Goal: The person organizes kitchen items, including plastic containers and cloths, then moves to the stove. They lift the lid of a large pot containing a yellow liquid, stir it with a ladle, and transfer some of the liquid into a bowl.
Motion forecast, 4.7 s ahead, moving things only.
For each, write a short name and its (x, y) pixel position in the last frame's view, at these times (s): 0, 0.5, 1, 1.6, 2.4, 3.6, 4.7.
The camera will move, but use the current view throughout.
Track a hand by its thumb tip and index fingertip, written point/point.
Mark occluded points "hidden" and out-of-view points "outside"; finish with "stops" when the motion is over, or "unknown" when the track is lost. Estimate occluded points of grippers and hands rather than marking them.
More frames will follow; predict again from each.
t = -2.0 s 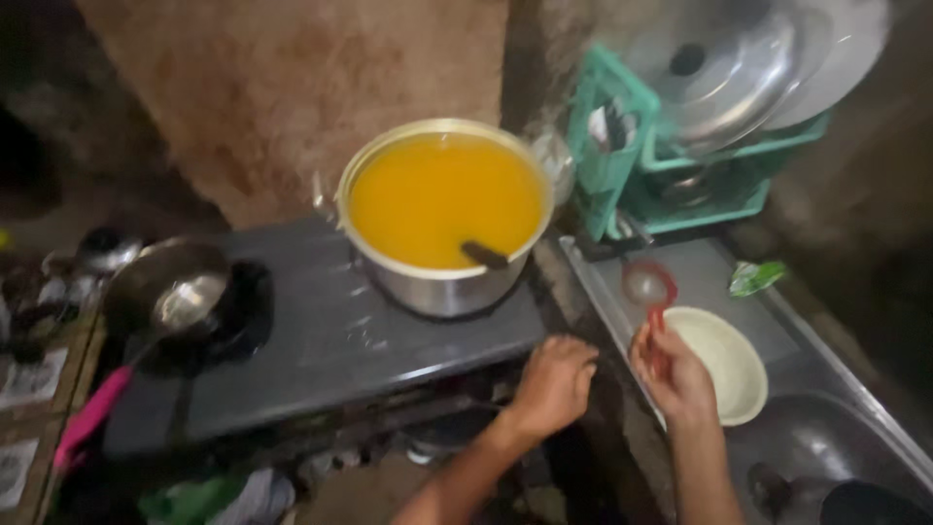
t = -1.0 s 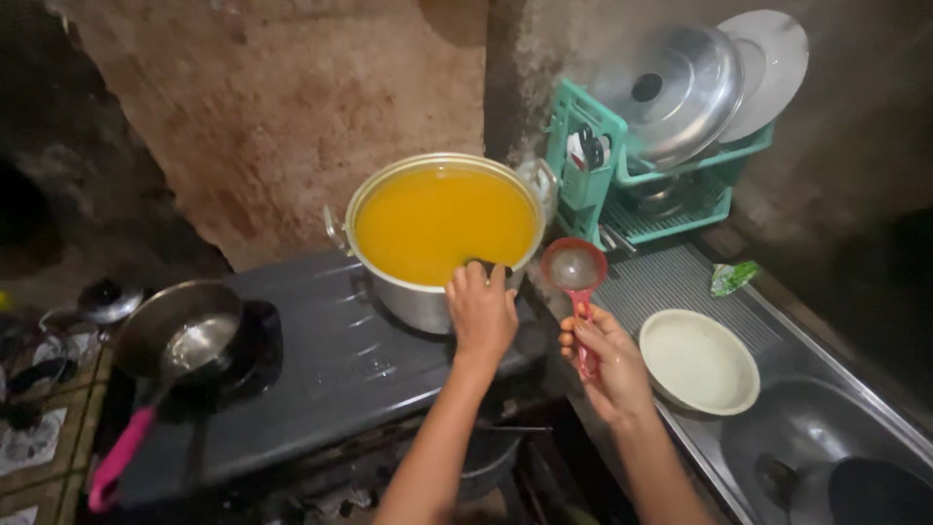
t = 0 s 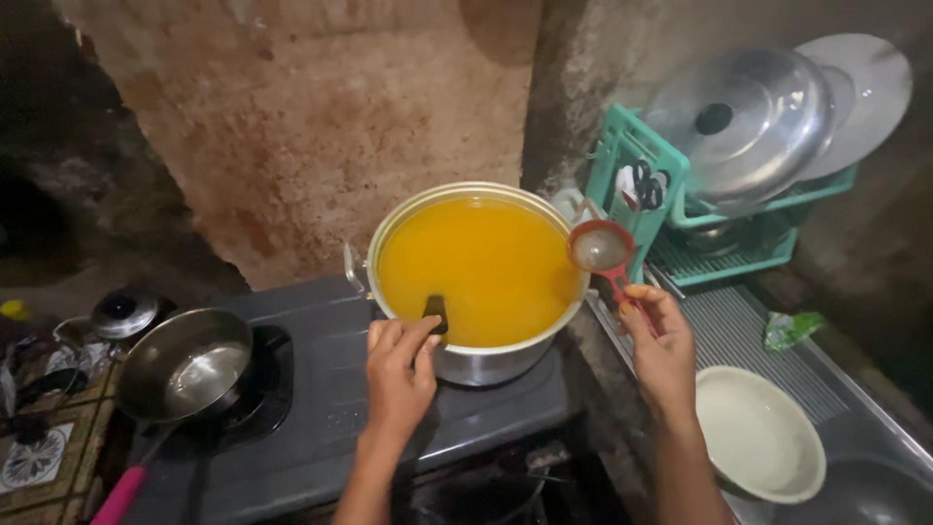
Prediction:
small red strainer scoop: (608, 262) (560, 242) (534, 263) (479, 269) (562, 214) (491, 257) (514, 298)
black-handled ladle: (434, 314) (434, 315) (438, 313) (449, 321) (457, 327) (462, 329) (469, 325)
left hand: (432, 340)/(436, 319) (427, 342)/(426, 323) (430, 347)/(434, 323) (438, 353)/(439, 329) (440, 352)/(443, 328) (449, 354)/(451, 330) (464, 349)/(466, 327)
right hand: (623, 305)/(625, 289) (586, 266)/(575, 252) (556, 262)/(550, 261) (524, 264)/(509, 265) (585, 229)/(580, 218) (540, 257)/(526, 254) (569, 319)/(555, 309)

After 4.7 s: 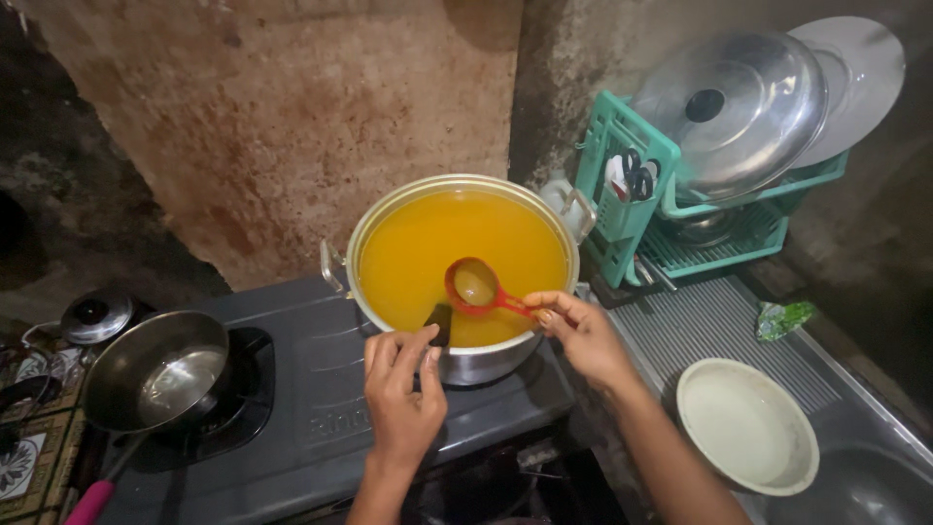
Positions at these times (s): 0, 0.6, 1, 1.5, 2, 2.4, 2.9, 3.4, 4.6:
small red strainer scoop: (485, 293) (497, 300) (512, 307) (614, 293) (746, 380) (775, 429) (738, 421) (756, 410) (687, 423)
black-handled ladle: (439, 324) (458, 325) (475, 344) (494, 317) (540, 302) stops
left hand: (432, 349)/(432, 326) (458, 351)/(458, 328) (488, 368)/(485, 350) (518, 341)/(519, 323) (680, 420)/(690, 402) (716, 434)/(748, 409) (695, 449)/(715, 419) (675, 451)/(691, 414) (615, 395)/(630, 352)
right hand: (540, 312)/(527, 303) (551, 323)/(538, 315) (570, 339)/(558, 325) (665, 342)/(656, 327) (782, 439)/(776, 423) (778, 465)/(781, 449) (748, 446)/(746, 444) (755, 442)/(757, 432) (638, 384)/(647, 348)

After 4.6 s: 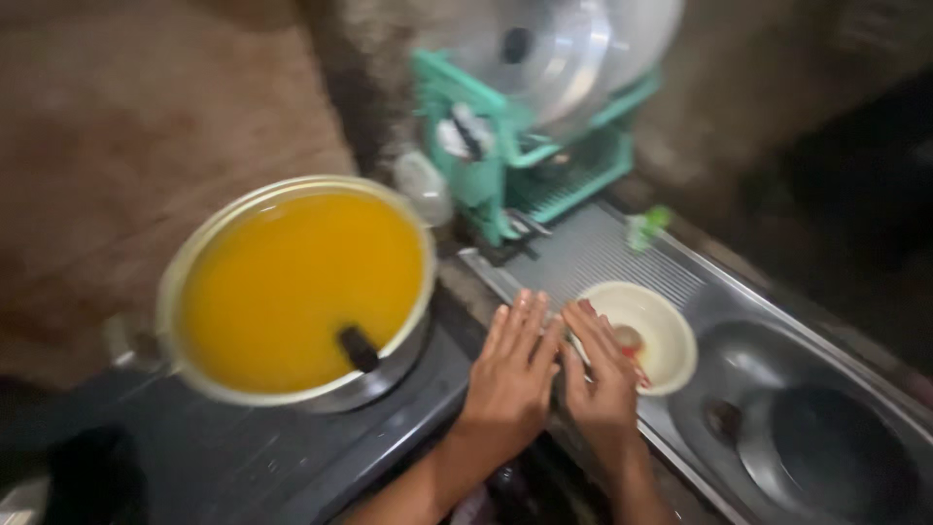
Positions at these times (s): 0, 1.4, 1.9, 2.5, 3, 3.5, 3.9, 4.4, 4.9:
black-handled ladle: (357, 349) (347, 283) (377, 314) (376, 348) (392, 281) (461, 246) (465, 282) (428, 295) (456, 245)
left hand: (550, 364)/(554, 318) (244, 492)/(228, 466) (225, 498)/(209, 479) (279, 466)/(239, 432) (310, 397)/(278, 372) (321, 380)/(285, 363) (332, 389)/(296, 373) (349, 396)/(317, 377) (346, 383)/(314, 367)
right hand: (570, 346)/(568, 309) (336, 299)/(334, 275) (360, 319)/(364, 301) (366, 348)/(369, 333) (384, 290)/(388, 269) (451, 252)/(454, 233) (454, 284)/(454, 270) (420, 300)/(426, 284) (448, 248)/(456, 232)

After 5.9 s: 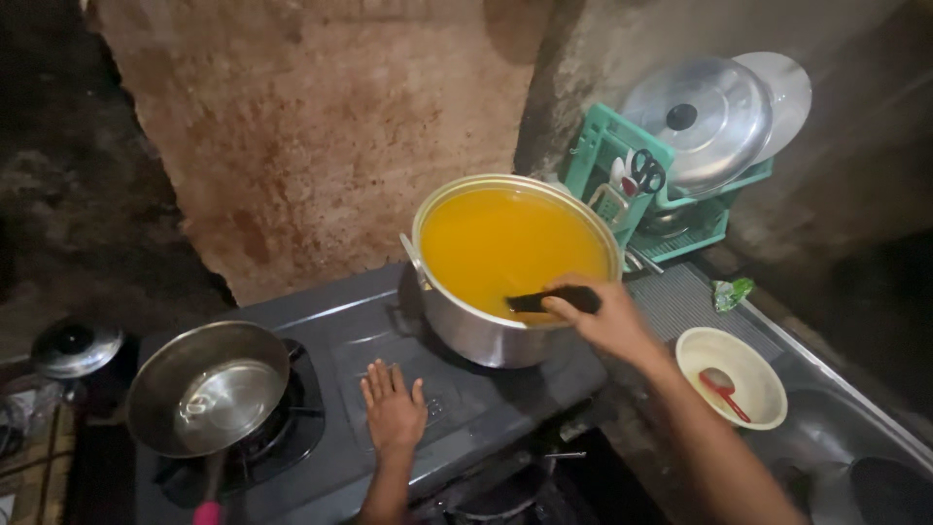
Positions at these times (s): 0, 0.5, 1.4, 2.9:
black-handled ladle: (553, 302) (510, 306) (507, 392) (392, 338)
left hand: (416, 381)/(391, 364) (397, 420)/(371, 406) (509, 418)/(496, 374) (402, 321)/(385, 323)
right hand: (548, 304)/(549, 289) (503, 310)/(506, 294) (491, 398)/(510, 363) (508, 431)/(521, 406)

